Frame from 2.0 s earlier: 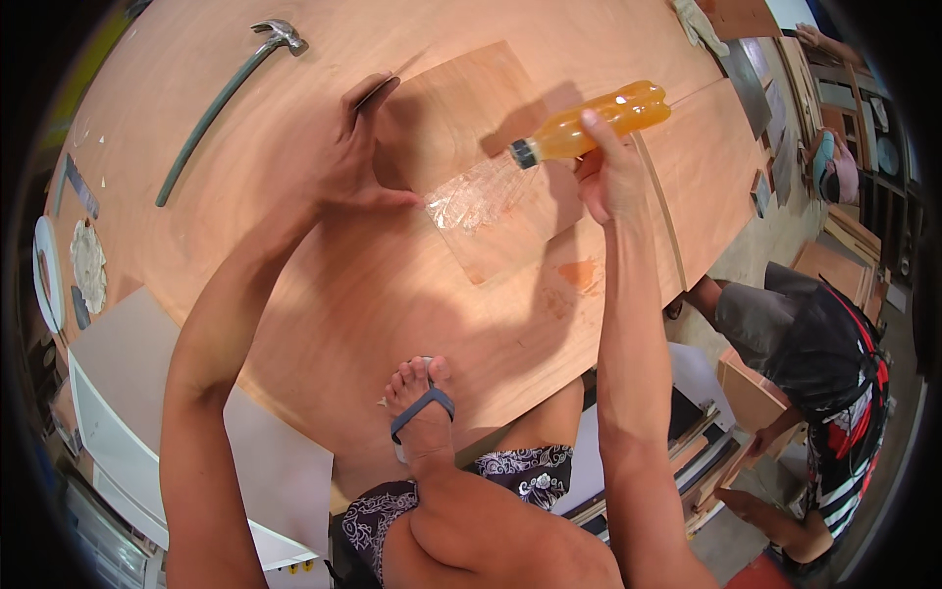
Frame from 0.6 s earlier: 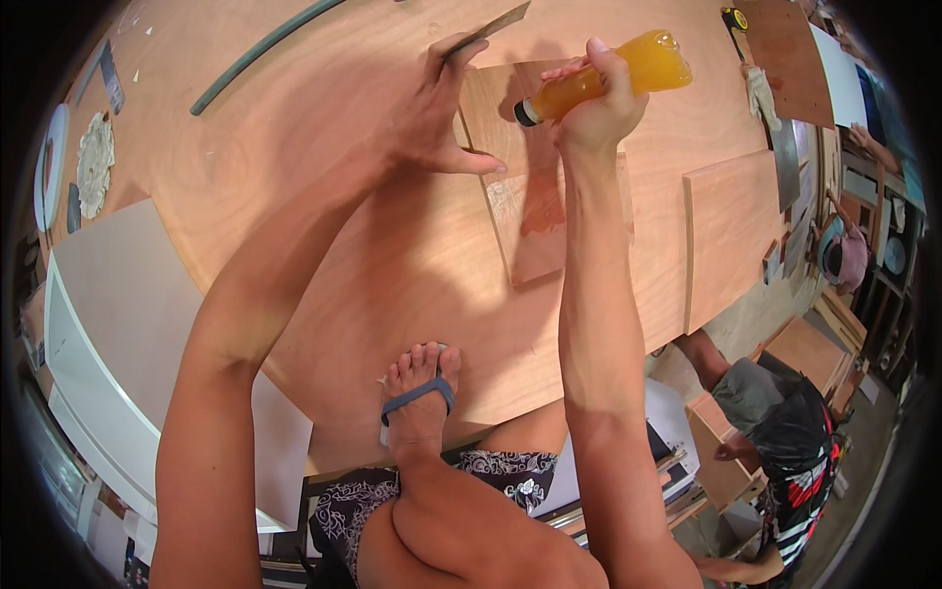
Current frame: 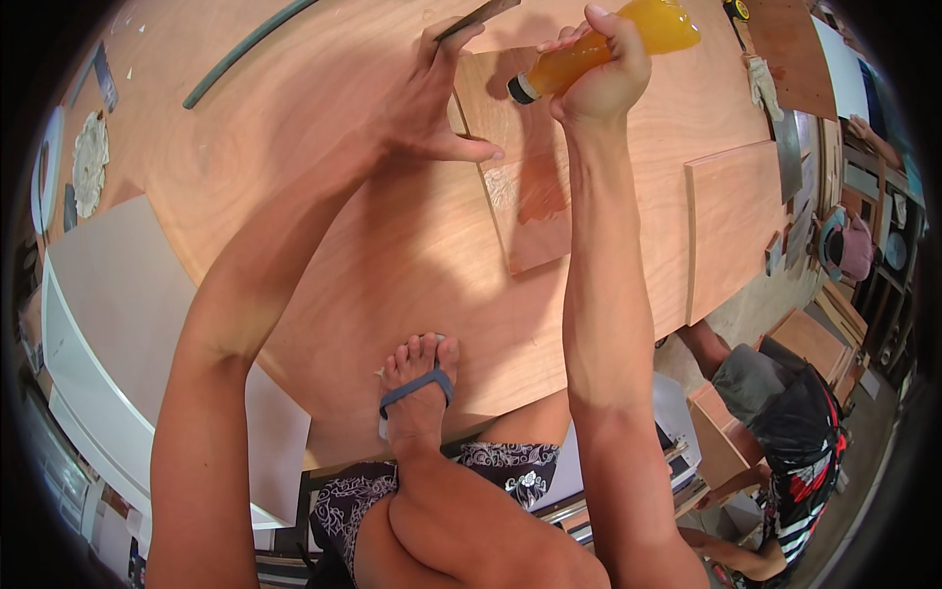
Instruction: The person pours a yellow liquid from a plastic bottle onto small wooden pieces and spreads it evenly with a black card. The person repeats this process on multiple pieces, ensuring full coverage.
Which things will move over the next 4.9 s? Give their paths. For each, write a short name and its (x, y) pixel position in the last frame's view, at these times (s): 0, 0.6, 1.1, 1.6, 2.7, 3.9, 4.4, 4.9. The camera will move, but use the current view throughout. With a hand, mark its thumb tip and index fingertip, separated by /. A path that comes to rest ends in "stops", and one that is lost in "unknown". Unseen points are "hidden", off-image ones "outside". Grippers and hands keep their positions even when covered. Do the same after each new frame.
plastic bottle of yellow liquid: (605, 47) (702, 60) (729, 93) (772, 106) (757, 250) (794, 230) (842, 290) (719, 156)
black scraper card: (478, 18) (454, 27) (427, 24) (399, 22) (410, 14) (434, 8) (438, 9) outside
left hand: (493, 142)/(482, 26) (487, 143)/(471, 22) (466, 103)/(441, 9) (466, 99)/(443, 7) (457, 97)/(436, 12) (440, 100)/(437, 20) (435, 104)/(434, 23) (447, 98)/(441, 15)
right hand: (596, 14)/(582, 27) (692, 13)/(683, 26) (800, 22)/(765, 2) (833, 73)/(789, 36) (761, 213)/(753, 199) (871, 236)/(825, 195) (878, 290)/(857, 247) (708, 139)/(694, 125)

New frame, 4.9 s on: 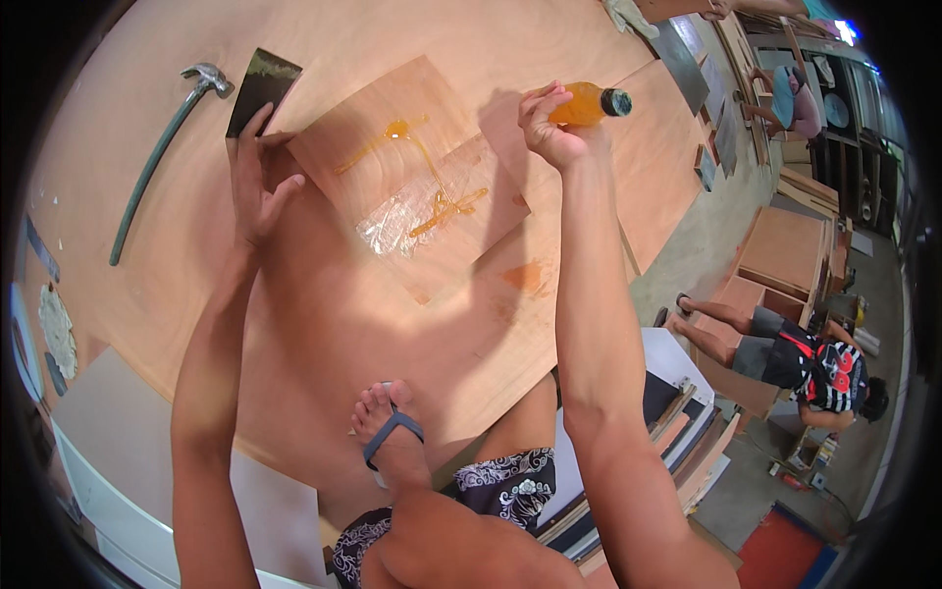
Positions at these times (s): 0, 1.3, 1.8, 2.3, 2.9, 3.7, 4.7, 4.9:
plastic bottle of yellow liquid: (580, 105) (561, 97) stops
black scraper card: (263, 93) (547, 201) (476, 129) (428, 103) (339, 149) (441, 157) (472, 181) (491, 208)
left hand: (300, 178)/(269, 105) (433, 268)/(411, 262) (356, 220)/(285, 134) (371, 230)/(296, 135) (361, 236)/(291, 136) (317, 110)/(300, 84) (361, 94)/(353, 73) (361, 95)/(353, 68)
right hand: (570, 92)/(549, 85) (543, 218)/(545, 201) (492, 142)/(491, 132) (446, 110)/(430, 96) (361, 167)/(366, 160) (454, 174)/(440, 148) (482, 202)/(464, 175) (501, 225)/(481, 202)

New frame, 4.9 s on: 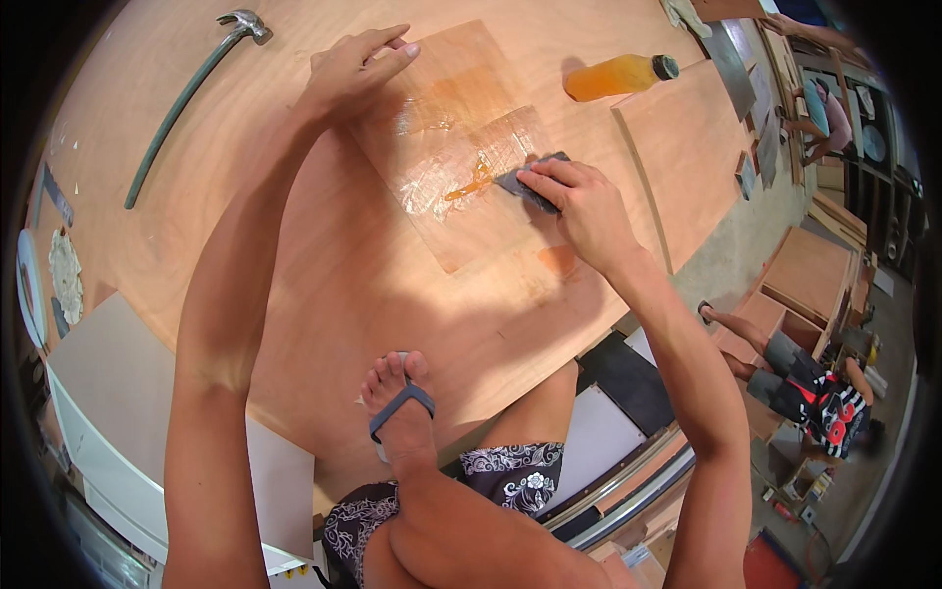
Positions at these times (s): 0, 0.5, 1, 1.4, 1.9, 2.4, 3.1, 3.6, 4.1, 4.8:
black scraper card: (534, 181) (514, 203) (537, 170) (533, 153) (530, 147) (537, 141) (498, 168) (507, 223) (502, 265) (532, 184)
left hand: (407, 50)/(400, 25) (400, 127)/(429, 29) (373, 176)/(448, 73) (377, 177)/(450, 79) (375, 177)/(389, 83) (371, 171)/(385, 83) (378, 173)/(389, 80) (373, 171)/(385, 83) (365, 172)/(377, 80) (372, 171)/(386, 82)
right hand: (543, 200)/(524, 174) (538, 223)/(524, 186) (553, 203)/(545, 173) (545, 185)/(546, 156) (542, 175)/(533, 138) (554, 173)/(538, 144) (507, 199)/(492, 156) (523, 241)/(499, 207) (523, 280)/(496, 255) (556, 210)/(521, 188)

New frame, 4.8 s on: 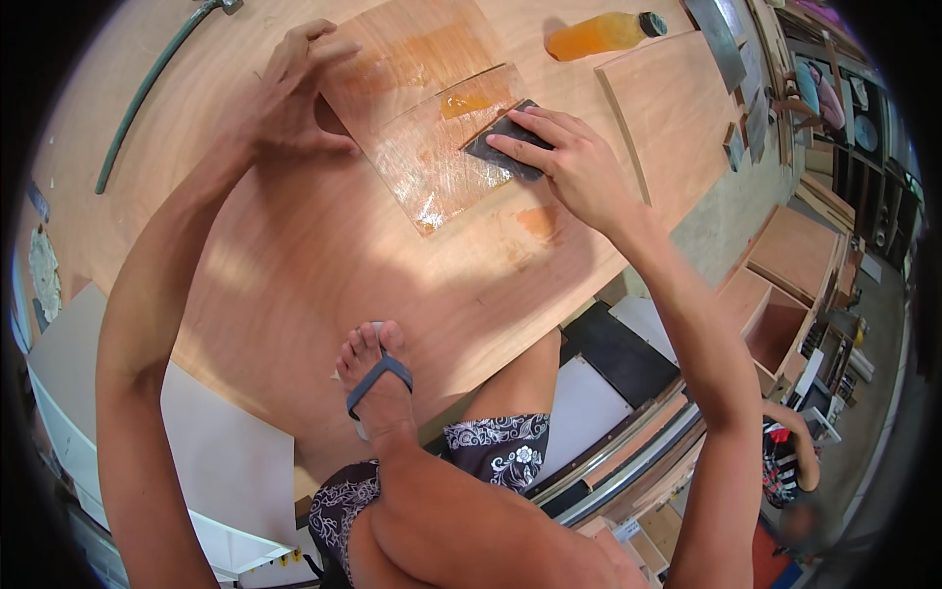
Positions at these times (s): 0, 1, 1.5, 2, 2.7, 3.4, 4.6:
black scraper card: (508, 141) (509, 232) (525, 232) (475, 201) (386, 262) (432, 115) (453, 27)
left hand: (340, 136)/(354, 42) (419, 12)/outside (405, 18)/outside (335, 133)/(353, 34) (350, 148)/(355, 44) (309, 103)/(337, 26) (286, 67)/(338, 8)
right hand: (534, 168)/(495, 146) (526, 242)/(504, 211) (538, 237)/(524, 214) (486, 217)/(477, 194) (419, 268)/(400, 235) (429, 152)/(443, 123) (426, 63)/(435, 59)

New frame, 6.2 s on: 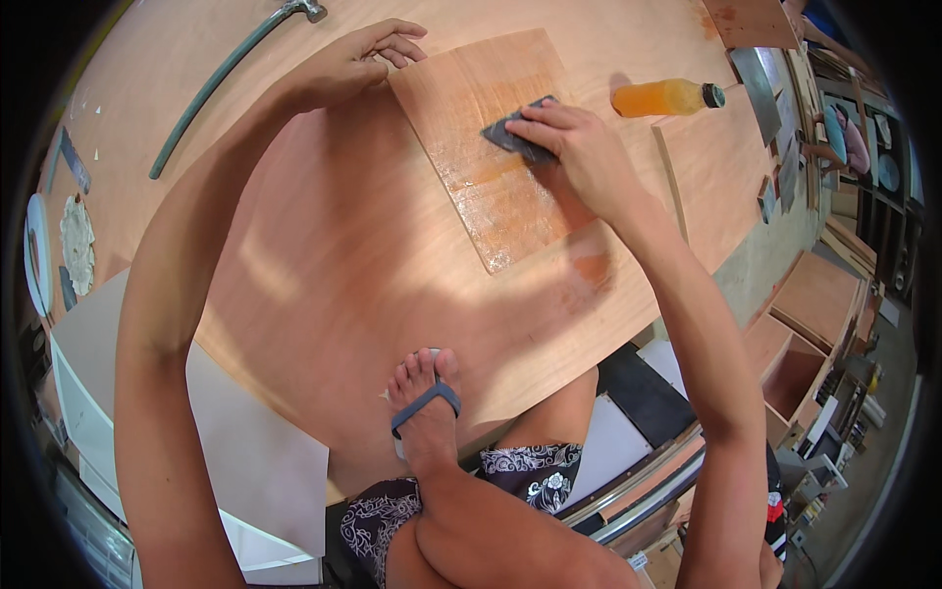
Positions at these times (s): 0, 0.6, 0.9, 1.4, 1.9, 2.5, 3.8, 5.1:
black scraper card: (521, 130) (484, 180) (540, 121) (509, 88) (515, 90) (522, 91) (521, 97) (417, 110)
left hand: (374, 72)/(421, 37) (375, 75)/(420, 37) (376, 73)/(416, 39) (377, 78)/(414, 37) (375, 72)/(414, 32) (374, 74)/(410, 29) (370, 94)/(414, 60) (359, 71)/(385, 32)
right hand: (540, 148)/(517, 121) (504, 196)/(474, 172) (535, 129)/(516, 101) (506, 110)/(517, 120) (480, 113)/(498, 107) (529, 114)/(533, 117) (507, 131)/(519, 119) (427, 144)/(437, 115)

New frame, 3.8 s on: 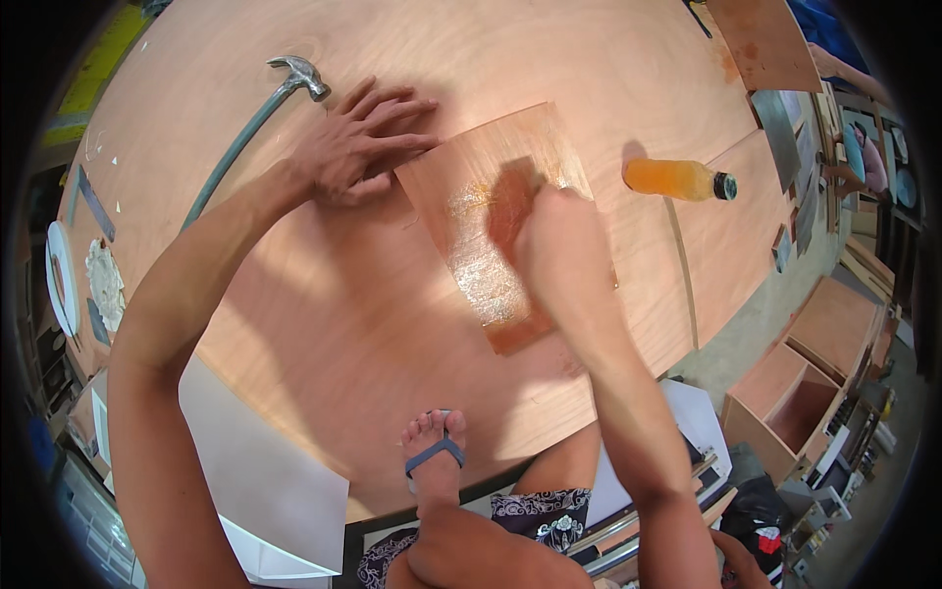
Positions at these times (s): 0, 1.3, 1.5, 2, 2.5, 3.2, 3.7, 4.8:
black scraper card: (540, 186) (439, 195) (387, 238) (496, 189) (486, 304) (617, 296) (642, 339) (648, 269)
left hand: (393, 175)/(435, 137) (381, 148)/(404, 110) (376, 133)/(399, 102) (378, 132)/(398, 102) (385, 139)/(403, 99) (394, 177)/(430, 133) (394, 184)/(431, 133) (403, 193)/(438, 137)
right hand: (525, 223)/(538, 208) (448, 232)/(459, 202) (422, 259)/(425, 226) (497, 239)/(497, 191) (489, 320)/(493, 291) (618, 302)/(623, 289) (638, 383)/(646, 327) (637, 267)/(645, 253)

